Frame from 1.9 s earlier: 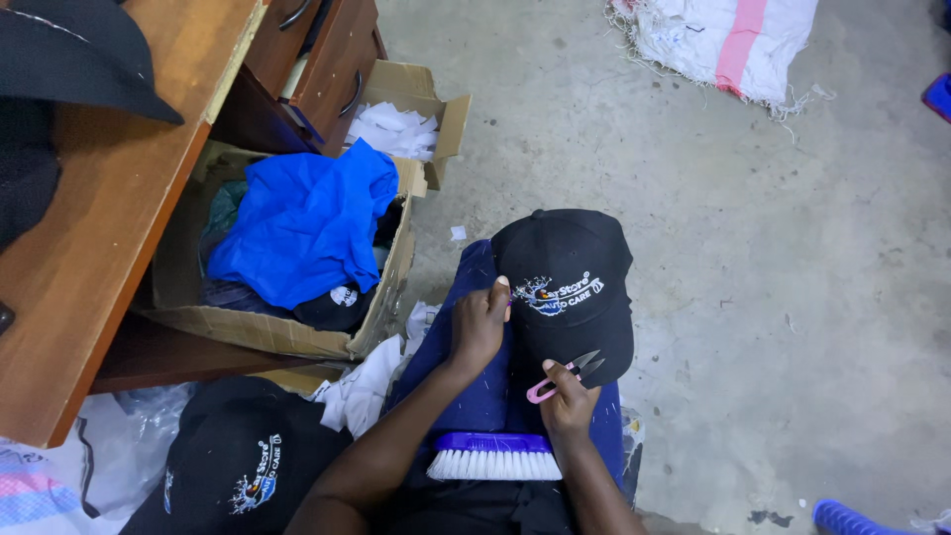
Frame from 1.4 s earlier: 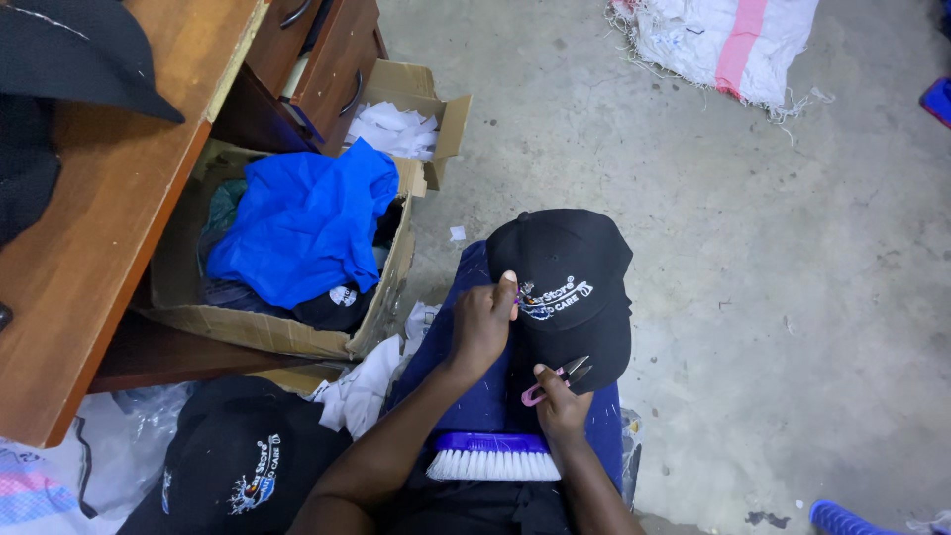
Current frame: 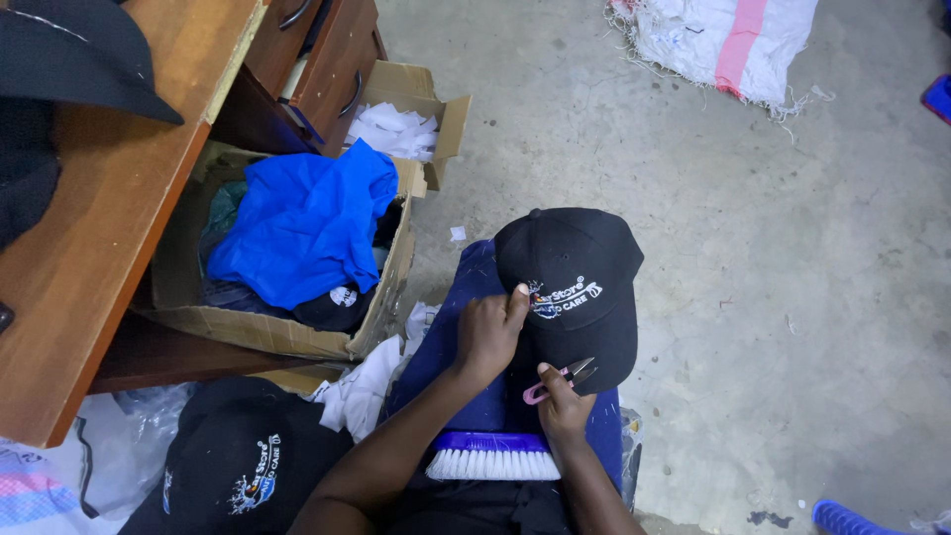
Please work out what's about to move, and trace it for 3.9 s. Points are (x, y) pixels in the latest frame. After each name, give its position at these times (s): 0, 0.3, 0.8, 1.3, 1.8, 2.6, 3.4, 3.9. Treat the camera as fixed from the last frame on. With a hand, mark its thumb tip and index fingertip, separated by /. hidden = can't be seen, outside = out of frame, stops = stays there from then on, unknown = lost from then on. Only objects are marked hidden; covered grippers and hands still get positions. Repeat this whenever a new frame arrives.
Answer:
black cap with embroidered logo: (571, 293) (569, 291) (569, 292) (568, 292) (566, 292) (539, 284) (562, 283) (550, 299)
pink thread snips: (557, 382) (558, 380) (557, 381) (557, 379) (559, 381) (558, 382) (578, 369) (520, 317)
purple lighter: (523, 302) hidden hidden hidden hidden (543, 295) (520, 353) (507, 387)
left hand: (523, 297)/(514, 332) (527, 306)/(516, 338) (539, 314)/(527, 341) (529, 301)/(521, 328) (513, 281)/(505, 315) (570, 316)/(586, 319) (566, 416)/(580, 382) (526, 346)/(542, 313)
right hand: (544, 370)/(570, 341) (544, 370)/(556, 354) (543, 369)/(565, 337) (543, 367)/(560, 342) (545, 367)/(559, 345) (541, 378)/(563, 351) (561, 369)/(556, 358) (606, 357)/(586, 330)

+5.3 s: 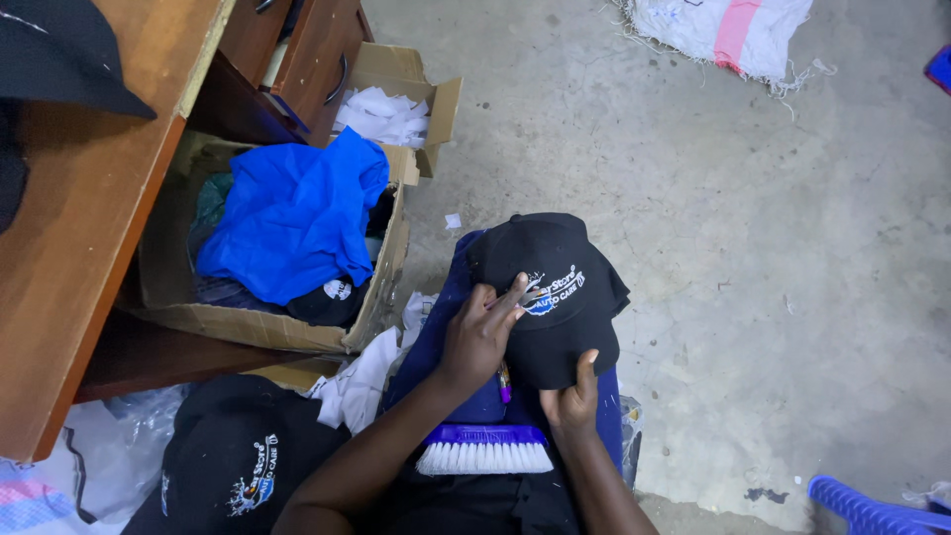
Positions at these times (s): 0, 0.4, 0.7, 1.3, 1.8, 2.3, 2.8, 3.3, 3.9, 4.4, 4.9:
black cap with embroidered logo: (547, 296) (545, 296) (548, 294) (547, 295) (547, 298) (548, 298) (546, 299) (545, 299) (531, 297) (492, 290) (334, 247)
pink thread snips: (514, 300) (500, 299) (500, 299) (493, 300) (510, 312) (515, 318) (513, 318) (511, 314) (438, 288) (387, 269) (338, 294)
left hand: (523, 321)/(528, 287) (509, 313)/(516, 284) (501, 319)/(508, 291) (504, 317)/(512, 293) (520, 337)/(532, 318) (525, 340)/(537, 319) (522, 339)/(534, 322) (518, 335)/(534, 319) (471, 384)/(492, 391) (415, 265)/(414, 274) (329, 285)/(326, 268)
right hand: (595, 357)/(584, 323) (597, 356)/(587, 323) (612, 357)/(595, 321) (617, 358)/(594, 320) (600, 366)/(562, 327) (604, 368)/(563, 320) (607, 369)/(553, 322) (595, 366)/(555, 329) (544, 383)/(564, 357) (606, 369)/(569, 329) (555, 368)/(574, 331)

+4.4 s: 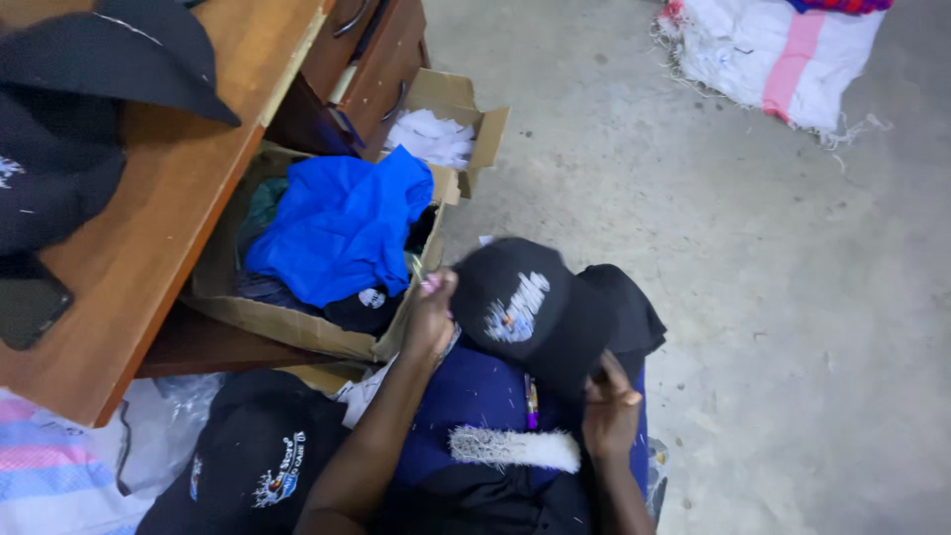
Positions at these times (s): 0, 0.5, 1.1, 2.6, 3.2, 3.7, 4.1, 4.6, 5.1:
black cap with embroidered logo: (528, 312) (384, 253) stops
black cap with embroidered logo: (621, 309) (621, 309) (631, 334) (606, 450) (579, 454) (617, 433) (662, 425) (622, 470) (643, 451)
pink thread snips: (428, 282) (377, 302) hidden (217, 269) (502, 456) (514, 466) (542, 418) (554, 369) (568, 311)
purple lighter: (532, 403) (532, 403) (532, 403) (188, 291) (116, 307) stops
blue brush with white bristles: (514, 449) (514, 449) (514, 449) (514, 449) (527, 458) (514, 451) (534, 417) (538, 444) (538, 444)
left hand: (455, 281)/(454, 289) (370, 292)/(369, 275) (560, 319)/(572, 296) (217, 289)/(214, 266) (504, 481)/(499, 463) (513, 488)/(496, 482) (541, 423)/(533, 423) (505, 416)/(505, 428) (595, 321)/(608, 308)
right hand: (637, 403)/(601, 360) (585, 397)/(607, 362) (652, 391)/(649, 371) (617, 458)/(635, 430) (597, 443)/(605, 407) (632, 400)/(643, 382) (652, 404)/(665, 386) (623, 440)/(615, 411) (655, 440)/(649, 414)

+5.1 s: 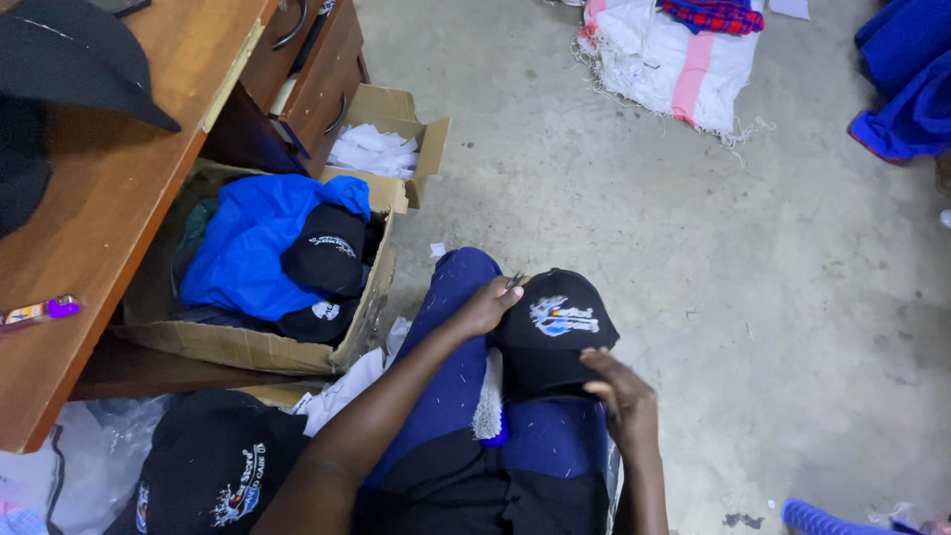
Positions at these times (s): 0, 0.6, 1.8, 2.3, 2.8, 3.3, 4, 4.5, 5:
black cap with embroidered logo: (554, 330) (525, 314) (547, 316) (540, 320) stops
pink thread snips: (508, 287) (429, 296) (489, 339) (488, 335) (493, 337) (483, 329) stops
left hand: (532, 291)/(544, 282) (439, 300)/(442, 284) (503, 361)/(507, 331) (501, 361)/(509, 336) (499, 362)/(511, 344) (493, 351)/(502, 328) (496, 355)/(506, 332) (501, 358)/(512, 338) (495, 354)/(506, 332)
right hand: (593, 389)/(586, 367) (570, 349)/(576, 330) (556, 358)/(544, 333) (538, 354)/(550, 326) stops

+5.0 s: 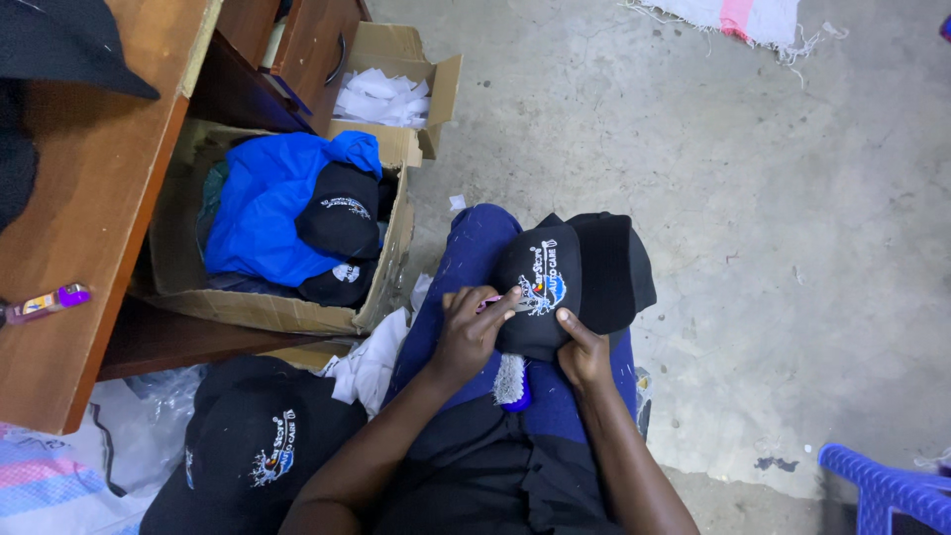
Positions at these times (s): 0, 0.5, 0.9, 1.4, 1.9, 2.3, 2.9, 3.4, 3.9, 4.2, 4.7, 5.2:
left hand: (512, 322)/(523, 300) (509, 319)/(524, 299) (501, 323)/(515, 304) (510, 335)/(523, 322) (499, 321)/(515, 308) stops
right hand: (559, 317)/(575, 284) (559, 319)/(571, 283) (562, 319)/(566, 287) (567, 313)/(567, 289) (563, 322)/(566, 290) (564, 321)/(563, 293) (561, 319)/(561, 287) (558, 319)/(559, 288) (558, 322)/(560, 289) stops

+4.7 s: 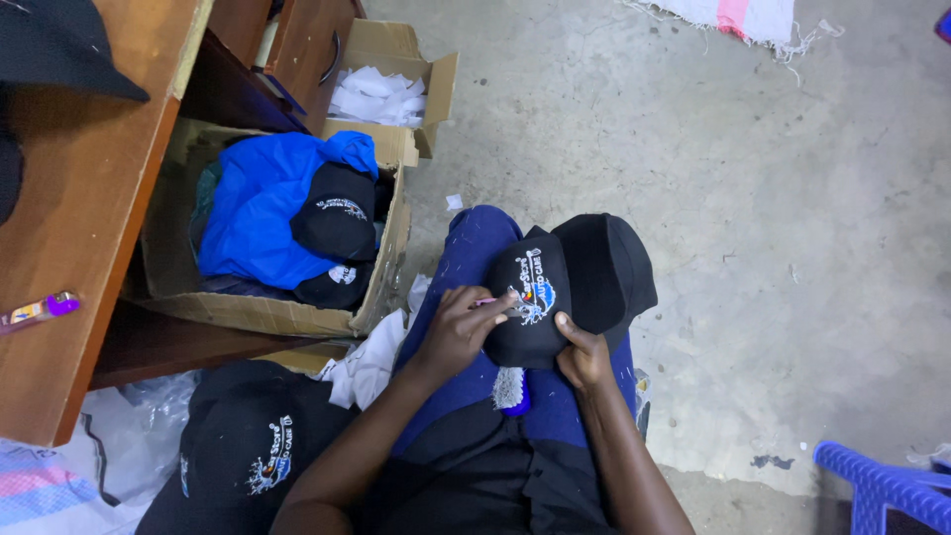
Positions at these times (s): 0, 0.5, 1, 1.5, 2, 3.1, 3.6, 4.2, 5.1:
pink thread snips: (496, 302) (498, 307) (511, 308) (506, 311) (510, 310) (509, 311) (500, 306) (483, 316) (492, 315)
left hand: (506, 327)/(517, 307) (509, 329)/(518, 311) (518, 332)/(530, 318) (516, 334)/(528, 320) (517, 333)/(528, 320) (520, 332)/(530, 319) (515, 331)/(524, 308) (490, 336)/(497, 311) (497, 333)/(509, 319)
right hand: (559, 322)/(560, 293) (552, 323)/(558, 299) (555, 315)/(563, 289) (551, 319)/(563, 289) (556, 318)/(570, 288) (556, 321)/(561, 297) (539, 343)/(528, 319) (551, 340)/(544, 304) (554, 340)/(547, 305)

